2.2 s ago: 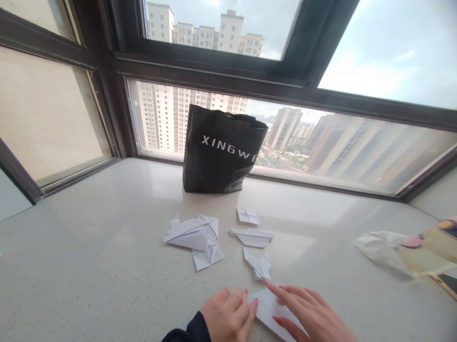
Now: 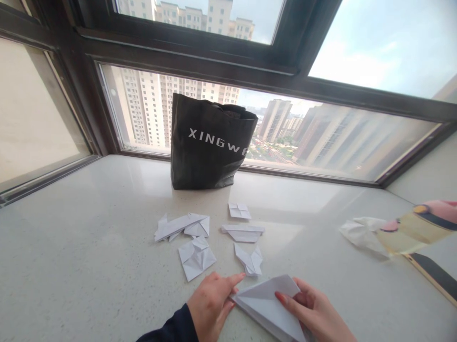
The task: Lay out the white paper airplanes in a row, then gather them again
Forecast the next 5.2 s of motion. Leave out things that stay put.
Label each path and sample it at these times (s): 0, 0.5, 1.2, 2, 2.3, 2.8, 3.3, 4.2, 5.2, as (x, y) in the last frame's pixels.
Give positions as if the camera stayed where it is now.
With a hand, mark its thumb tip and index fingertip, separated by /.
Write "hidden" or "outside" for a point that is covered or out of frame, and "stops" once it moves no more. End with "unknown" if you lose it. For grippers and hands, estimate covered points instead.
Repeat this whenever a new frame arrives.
white triangular paper airplane: (270, 298) (266, 301) (264, 296) (259, 294) (259, 296) (262, 296) stops
white square origami with star fold: (197, 257) (197, 257) (197, 257) (200, 255) (199, 253) (236, 290) (255, 210) (239, 210) (238, 211)
long white paper boat: (179, 225) (179, 225) (179, 225) (179, 225) (179, 225) (179, 225) (179, 225) (179, 225) (188, 204)
left hand: (226, 305)/(244, 278) (243, 318)/(255, 304) (244, 306)/(249, 306) (197, 272)/(202, 252) (188, 266)/(200, 254) (218, 317)/(243, 293) (198, 292)/(227, 272) (198, 295)/(216, 288) (176, 213)/(181, 209)
right hand: (278, 292)/(275, 299) (267, 297)/(274, 301) (264, 320)/(250, 304) (264, 311)/(252, 307) (268, 314)/(255, 304) (257, 302)/(241, 275) (255, 220)/(254, 215) (241, 213)/(248, 216) (243, 218)/(240, 212)

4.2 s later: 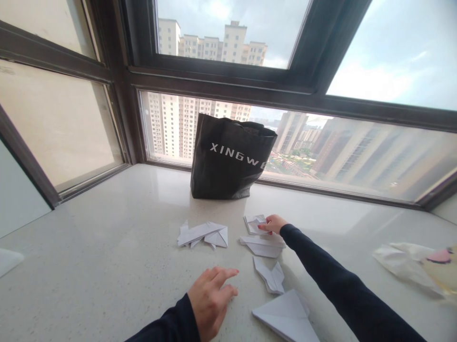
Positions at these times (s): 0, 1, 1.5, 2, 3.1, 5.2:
long white paper boat: (199, 233) (211, 212) (261, 234) (265, 246) (263, 246) (266, 248)
white square origami with cross fold: (218, 237) (218, 237) (218, 237) (218, 237) (220, 235) (257, 222)
left hand: (219, 305)/(237, 301) (200, 220)/(203, 217) (244, 231)/(244, 231) (252, 237)/(250, 231) (225, 246)/(225, 232) (246, 211)/(242, 206)
right hand: (259, 226)/(266, 230) (264, 231)/(260, 224) (271, 231)/(272, 238) (274, 246)/(280, 254) (275, 246)/(288, 248) (266, 223)/(271, 221)

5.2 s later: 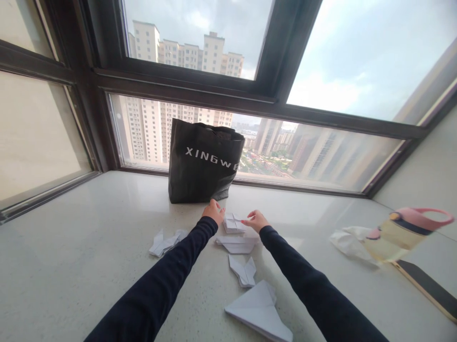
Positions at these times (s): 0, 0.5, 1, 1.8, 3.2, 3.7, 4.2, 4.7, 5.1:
white origami bird: (159, 244) (162, 231) (166, 214) (254, 252) (248, 273) (246, 277) (246, 277) (246, 277) hidden
white origami bird: (176, 238) (176, 238) (176, 238) (176, 238) (176, 238) (183, 243) (208, 247) (247, 253) (248, 267)
left hand: (222, 212)/(219, 208) (175, 243)/(173, 237) (160, 229)/(173, 218) (235, 278)/(238, 251) (243, 289)/(241, 275) (183, 242)/(185, 229) (232, 262)/(254, 241) (239, 256)/(240, 252) (237, 258)/(240, 258)
right hand: (242, 222)/(247, 220) (249, 235)/(249, 226) (253, 252)/(250, 243) (257, 255)/(256, 260) (249, 269)/(258, 262) (265, 256)/(265, 252) (243, 257)/(248, 264) (254, 256)/(260, 266) (256, 262)/(262, 272)

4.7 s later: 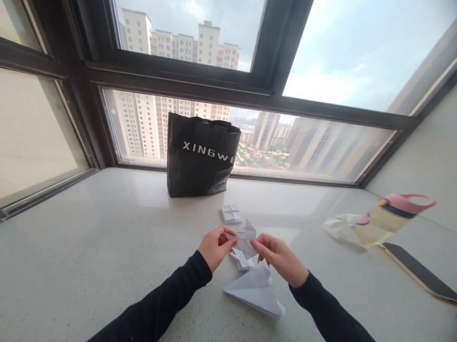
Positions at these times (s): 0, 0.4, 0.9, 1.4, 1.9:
white origami bird: (243, 237) (244, 251) (243, 256) stops
left hand: (236, 242)/(237, 239) (235, 245)/(237, 245) (230, 254)/(236, 239) (235, 277)/(246, 271) (235, 273)/(247, 270)
right hand: (251, 242)/(256, 250) (252, 248)/(258, 256) (246, 256)/(256, 262) (245, 259)/(255, 261) (249, 244)/(263, 252)

